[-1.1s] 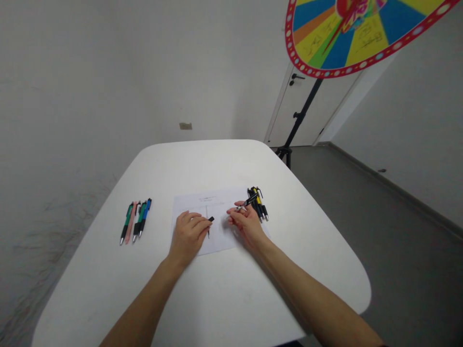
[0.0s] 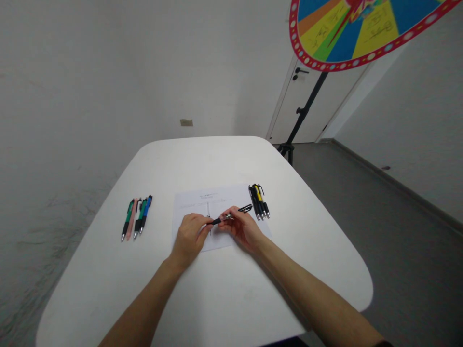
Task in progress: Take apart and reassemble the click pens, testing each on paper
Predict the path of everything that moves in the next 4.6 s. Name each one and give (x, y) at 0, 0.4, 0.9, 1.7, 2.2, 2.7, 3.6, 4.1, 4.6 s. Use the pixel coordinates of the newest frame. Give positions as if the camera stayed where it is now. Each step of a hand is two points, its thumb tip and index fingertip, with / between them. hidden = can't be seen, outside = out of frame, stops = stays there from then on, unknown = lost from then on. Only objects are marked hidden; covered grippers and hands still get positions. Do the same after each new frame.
black click pen: (236, 213) (230, 216) (239, 208) (242, 207) (244, 206) (248, 204) (235, 213) (242, 208) (242, 208)
thin ink refill: (208, 212) (208, 212) (208, 212) (213, 225) (212, 225) (213, 223) (213, 227) hidden hidden
left hand: (210, 224)/(213, 222) (211, 225)/(212, 224) (216, 228)/(205, 225) (205, 229)/(205, 231) (204, 231)/(203, 231) (202, 228)/(203, 231) (212, 224)/(212, 225) (210, 226)/(213, 218) (211, 227)/(215, 231)
right hand: (228, 210)/(226, 214) (226, 213)/(220, 216) (235, 204)/(230, 207) (239, 201)/(235, 205) (242, 199)/(239, 204) (247, 194)/(244, 203) (232, 206)/(229, 213) (239, 199)/(237, 206) (238, 199)/(236, 206)

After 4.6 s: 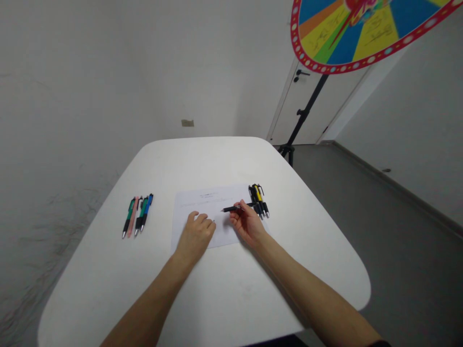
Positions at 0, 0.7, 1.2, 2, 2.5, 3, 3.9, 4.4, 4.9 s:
black click pen: (242, 207) (239, 208) (238, 209) (235, 211) (236, 210) (236, 210) (231, 212) stops
small tip cone of the black pen: hidden hidden hidden hidden (200, 217) (208, 216) (211, 217) (208, 217) hidden
left hand: (211, 226)/(214, 229) (206, 220)/(212, 219) (208, 219)/(213, 219) (210, 220)/(210, 216) (199, 220)/(202, 218) (206, 216)/(206, 214) (208, 219)/(209, 220) (210, 220)/(209, 213) (208, 219)/(210, 224)
right hand: (238, 198)/(236, 205) (237, 200)/(235, 207) (235, 201)/(233, 208) (231, 205)/(229, 210) (234, 202)/(231, 208) (233, 203)/(231, 208) (229, 208)/(226, 211) stops

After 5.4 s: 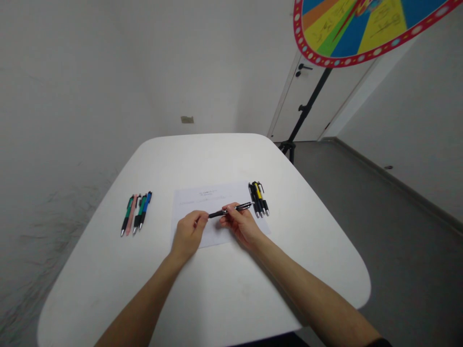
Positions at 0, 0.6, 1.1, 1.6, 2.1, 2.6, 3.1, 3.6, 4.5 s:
black click pen: (229, 211) (229, 211) (229, 211) (230, 210) (230, 211) (233, 210) (254, 202) (253, 206) (262, 190)
left hand: (207, 216)/(209, 217) (205, 215)/(208, 222) (207, 216)/(208, 220) (209, 218)/(209, 222) (209, 219)/(209, 222) (215, 223)/(211, 213) (210, 226)/(205, 209) unknown
right hand: (228, 206)/(225, 209) (227, 207)/(225, 210) (226, 207)/(224, 210) (227, 206)/(225, 210) (226, 206)/(224, 211) (231, 202)/(231, 207) (271, 186)/(259, 203) (278, 188)/(264, 208) (263, 175)/(253, 187)

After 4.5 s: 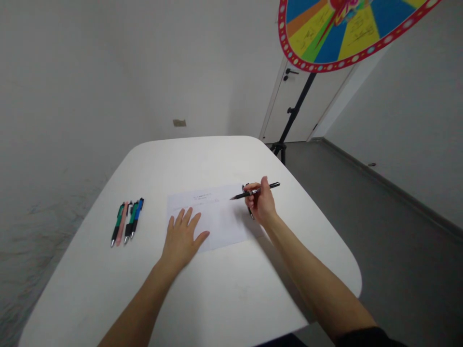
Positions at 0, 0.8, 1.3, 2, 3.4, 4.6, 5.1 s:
black click pen: (255, 192) (245, 194) (246, 193) (273, 188) (242, 196) stops
green click pen with black grip: (132, 219) (132, 219) (132, 219) (132, 219) (132, 219) (132, 219) (132, 208)
white click pen with black grip: (129, 222) (129, 222) (129, 222) (129, 222) (129, 222) (129, 222) (130, 205)
pink click pen: (122, 224) (122, 224) (122, 224) (122, 224) (122, 224) (122, 224) (125, 207)
green click pen with black grip: (117, 225) (117, 225) (117, 225) (117, 225) (117, 225) (117, 225) (117, 208)
right hand: (256, 177)/(247, 189) (234, 194)/(239, 197) (234, 194)/(240, 198) (292, 169)/(271, 186) (242, 198)/(239, 194) (224, 217)/(223, 213) (222, 218)/(221, 215)

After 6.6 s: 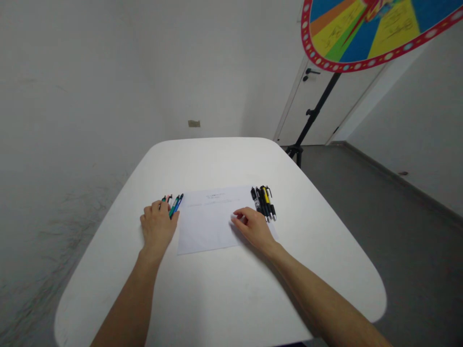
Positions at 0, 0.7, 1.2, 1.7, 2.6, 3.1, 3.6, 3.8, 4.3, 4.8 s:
green click pen with black grip: (174, 207) (176, 202) (229, 219) (238, 216) stops
white click pen with black grip: (170, 200) (170, 199) (168, 213) stops
pink click pen: (167, 199) (167, 199) (165, 214) stops
green click pen with black grip: (163, 200) (163, 199) (161, 215) stops
left hand: (176, 211)/(168, 208) (178, 206)/(173, 208) (221, 226)/(218, 219) (215, 221)/(215, 220) (219, 228)/(219, 227) (218, 229)/(213, 232) (215, 228)/(214, 231) (220, 228)/(217, 225) (219, 226)/(217, 224) (218, 226)/(217, 227)

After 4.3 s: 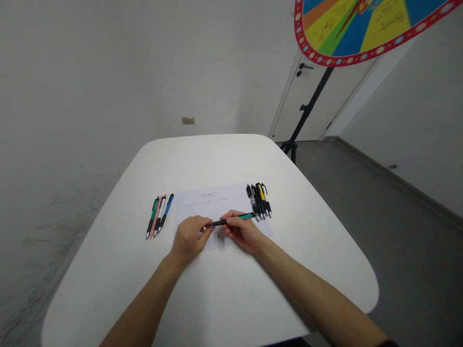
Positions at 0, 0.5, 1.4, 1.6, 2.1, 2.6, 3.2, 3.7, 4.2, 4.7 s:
green click pen with black grip: (232, 221) (233, 220) (236, 216) (237, 214) (237, 214) (237, 214) (236, 216) (239, 211) (243, 206) (242, 207)
silver tip cone of the green pen: hidden hidden (210, 221) (206, 222) (197, 217) hidden hidden hidden hidden hidden
small pen spring: hidden hidden hidden hidden hidden hidden hidden (212, 221) (203, 213) (202, 218)
left hand: (214, 226)/(211, 223) (213, 226)/(211, 227) (211, 223)/(212, 220) (206, 220)/(204, 222) (197, 217)/(201, 217) (204, 218)/(205, 213) (213, 224)/(214, 222) (210, 222)/(211, 223) (199, 217)/(200, 219) (199, 220)/(198, 224)
right hand: (224, 219)/(224, 220) (224, 220)/(224, 220) (223, 223)/(226, 217) (224, 220)/(227, 215) (225, 219)/(229, 214) (224, 219)/(229, 214) (222, 223)/(225, 217) (226, 217)/(231, 213) (232, 209)/(238, 206) (231, 209)/(237, 206)

